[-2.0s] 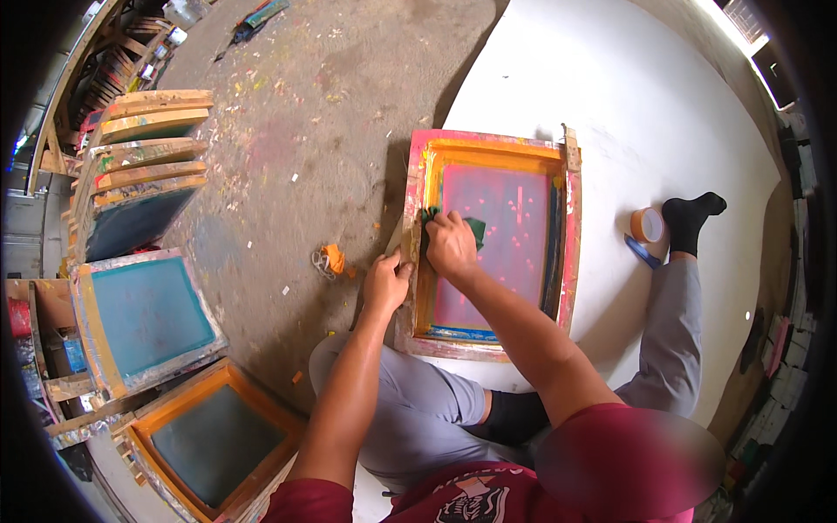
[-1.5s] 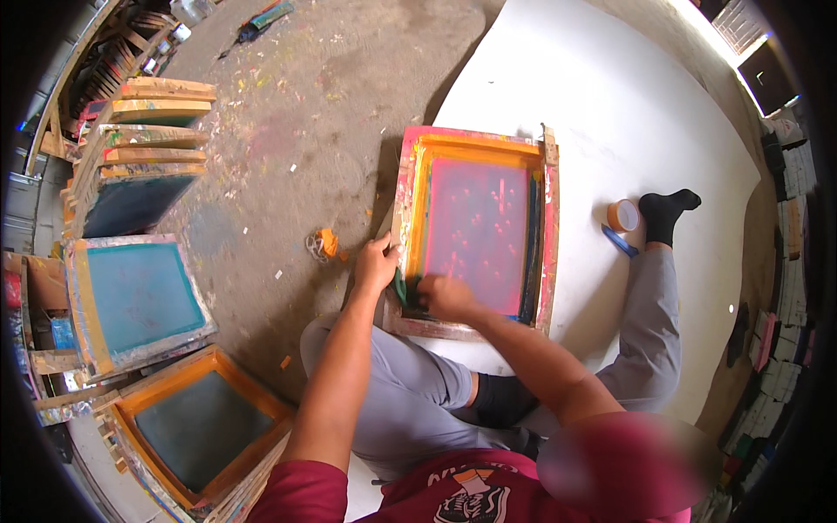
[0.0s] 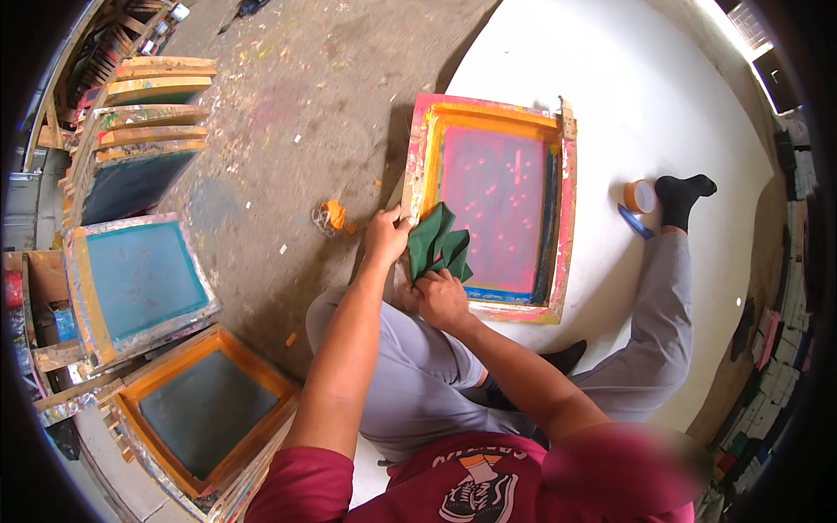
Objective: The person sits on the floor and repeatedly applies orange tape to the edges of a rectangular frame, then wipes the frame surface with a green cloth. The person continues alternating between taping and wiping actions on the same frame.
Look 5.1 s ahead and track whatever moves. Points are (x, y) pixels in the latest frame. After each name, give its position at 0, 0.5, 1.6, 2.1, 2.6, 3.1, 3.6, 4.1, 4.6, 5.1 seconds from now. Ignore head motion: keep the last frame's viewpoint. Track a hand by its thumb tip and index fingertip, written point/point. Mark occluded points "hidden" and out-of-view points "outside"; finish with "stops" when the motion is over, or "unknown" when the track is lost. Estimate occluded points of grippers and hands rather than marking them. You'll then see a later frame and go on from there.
green cloth: (438, 245) (440, 239) (529, 208) stops
orange tape roll: (640, 197) (640, 197) (640, 193) (610, 249) (600, 288) (600, 297) (617, 340) (595, 345) (602, 318) (597, 318)
pink screen-printing frame: (489, 209) (491, 206) (497, 203) (510, 210) stops
left hand: (411, 217)/(401, 201) (411, 218)/(401, 201) (412, 208)/(395, 184) (546, 183)/(553, 192) (547, 211)/(542, 194) (549, 215)/(542, 202) (533, 211)/(526, 211) (548, 257)/(541, 249) (531, 228)/(524, 227) (512, 230)/(502, 235)
right hand: (416, 292)/(419, 289) (449, 267)/(440, 254) (617, 200)/(623, 194) (581, 249)/(572, 233) (574, 259)/(579, 226) (575, 254)/(579, 245) (570, 250)/(580, 248) (542, 250)/(557, 231) (544, 273)/(571, 248) (548, 278)/(571, 248)

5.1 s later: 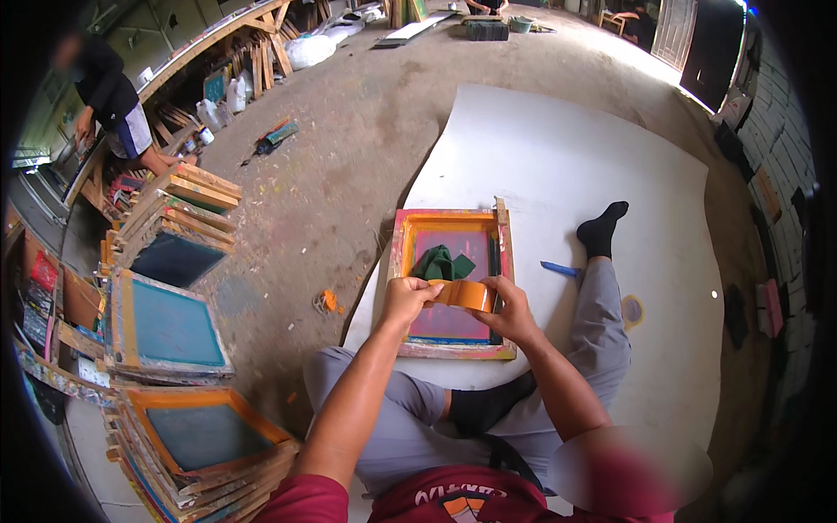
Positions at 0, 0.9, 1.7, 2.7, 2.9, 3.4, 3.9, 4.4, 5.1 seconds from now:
orange tape roll: (475, 297) (537, 330) (540, 337) (534, 328) stops
blue utility knife: (561, 269) (561, 269) (561, 269) (561, 269) (561, 269) (556, 270) (551, 276) (513, 344) (509, 346)
left hand: (440, 285)/(436, 291) (383, 331)/(379, 336) (394, 340)/(387, 343) stops
right hand: (471, 310)/(479, 283) (533, 350)/(538, 330) (540, 354)/(542, 336) (498, 361)/(514, 324) (495, 360)/(513, 325) (557, 285)/(565, 269) (557, 280)/(557, 282) (514, 355)/(517, 338) (511, 358)/(514, 339)

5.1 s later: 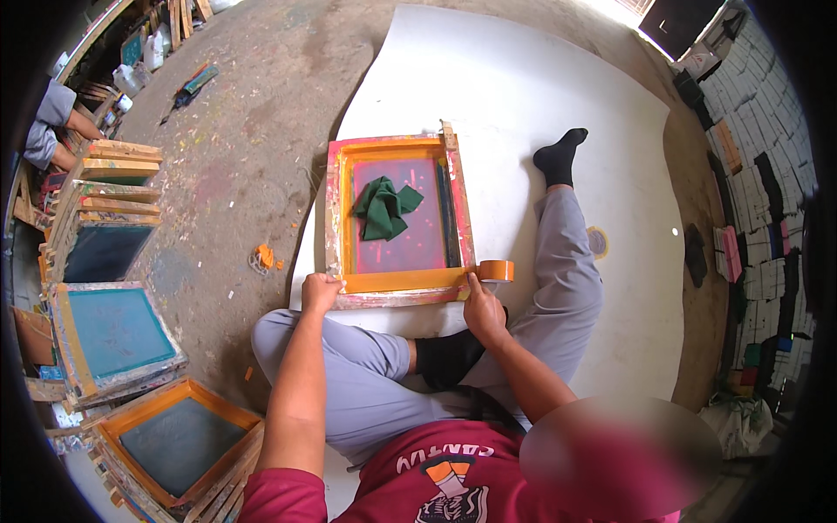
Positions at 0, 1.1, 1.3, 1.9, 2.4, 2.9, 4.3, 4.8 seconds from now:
orange tape roll: (497, 271) (507, 251) (505, 218) (516, 184) stops
blue utility knife: (469, 284) (510, 231) (512, 204) (509, 206) (515, 214) stops
strip of orange tape: hidden (399, 286) (394, 287) (398, 276) (400, 272) (396, 261) (404, 282) (403, 279)
left hand: (343, 282)/(336, 287) (337, 286)/(331, 293) (334, 288)/(328, 296) (342, 273)/(337, 276) (361, 263)/(354, 262) (323, 257)/(321, 258) (344, 285)/(331, 276) (342, 284)/(334, 277)
right hand: (473, 296)/(473, 275) (500, 245)/(513, 251) (500, 217)/(513, 225) (499, 212)/(513, 192) (436, 275)/(436, 265) (465, 259)/(468, 259) (470, 276)/(478, 274) (471, 276)/(469, 274)

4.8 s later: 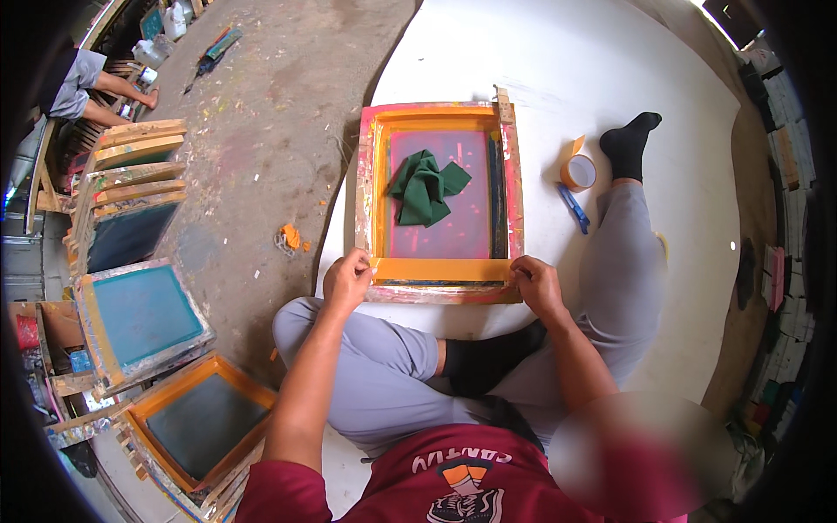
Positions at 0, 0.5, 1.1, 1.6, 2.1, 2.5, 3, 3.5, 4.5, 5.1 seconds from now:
left hand: (373, 270)/(365, 262) (372, 279)/(377, 279) (376, 284)/(376, 282) (379, 286)/(377, 284) (379, 285)/(377, 284) (381, 285)/(378, 284) (380, 284)/(378, 283) (380, 283)/(378, 282) stops
right hand: (516, 271)/(515, 269) (508, 279)/(503, 274) (511, 278)/(503, 276) (507, 282)/(506, 286) (505, 281)/(506, 288) (504, 282)/(505, 287) (504, 282)/(504, 287) (504, 280)/(504, 285) stops

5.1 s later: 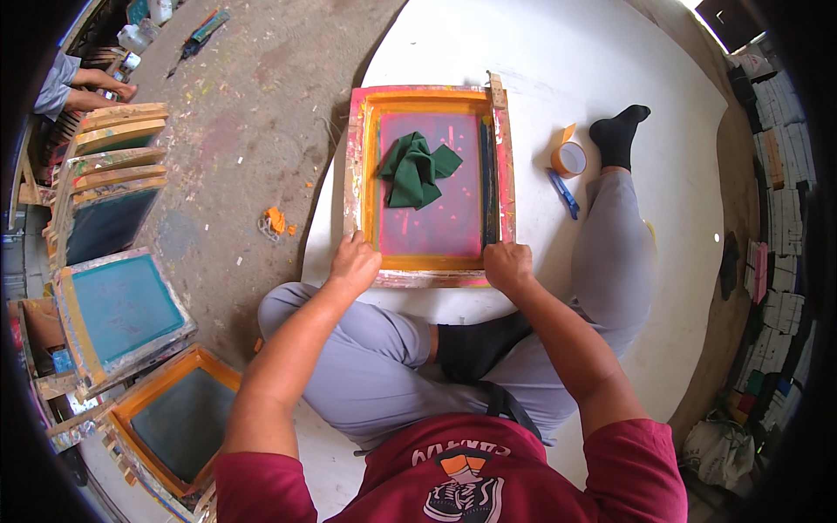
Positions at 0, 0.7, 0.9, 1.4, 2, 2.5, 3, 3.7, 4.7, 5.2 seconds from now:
green cloth: (416, 169) (416, 169) (416, 169) (416, 169) (416, 169) (416, 169) (416, 169) (416, 169) (393, 226) (389, 216)
left hand: (369, 261)/(366, 263) (407, 269)/(404, 249) (424, 290)/(420, 263) (393, 295)/(390, 264) (363, 247)/(344, 236) (362, 249)/(343, 233) (361, 248)/(344, 234) stops
right hand: (494, 260)/(493, 265) (472, 270)/(471, 254) (459, 292)/(455, 262) (468, 293)/(468, 258) (410, 294)/(412, 264) (373, 292)/(373, 271) (451, 298)/(466, 265) (449, 208)/(454, 181) (384, 279)/(387, 275) (391, 269)/(386, 269)

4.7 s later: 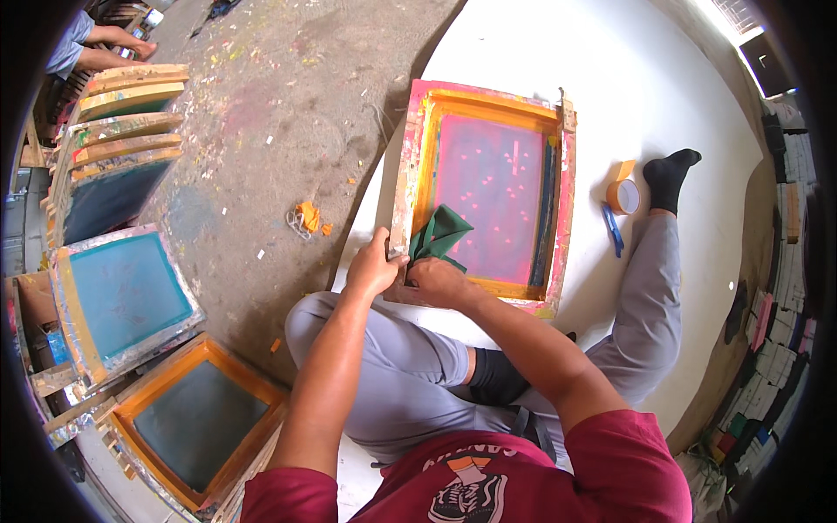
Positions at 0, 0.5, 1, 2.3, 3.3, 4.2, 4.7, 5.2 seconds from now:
green cloth: (438, 235) (435, 224) (433, 224) (518, 251) (433, 237) (437, 234) (483, 242) (458, 234)
right hand: (420, 289)/(423, 284) (429, 279)/(423, 278) (429, 279)/(427, 279) (538, 292)/(539, 289) (427, 288)/(426, 286) (435, 280)/(425, 281) (489, 286)/(484, 285) (441, 278)/(439, 279)

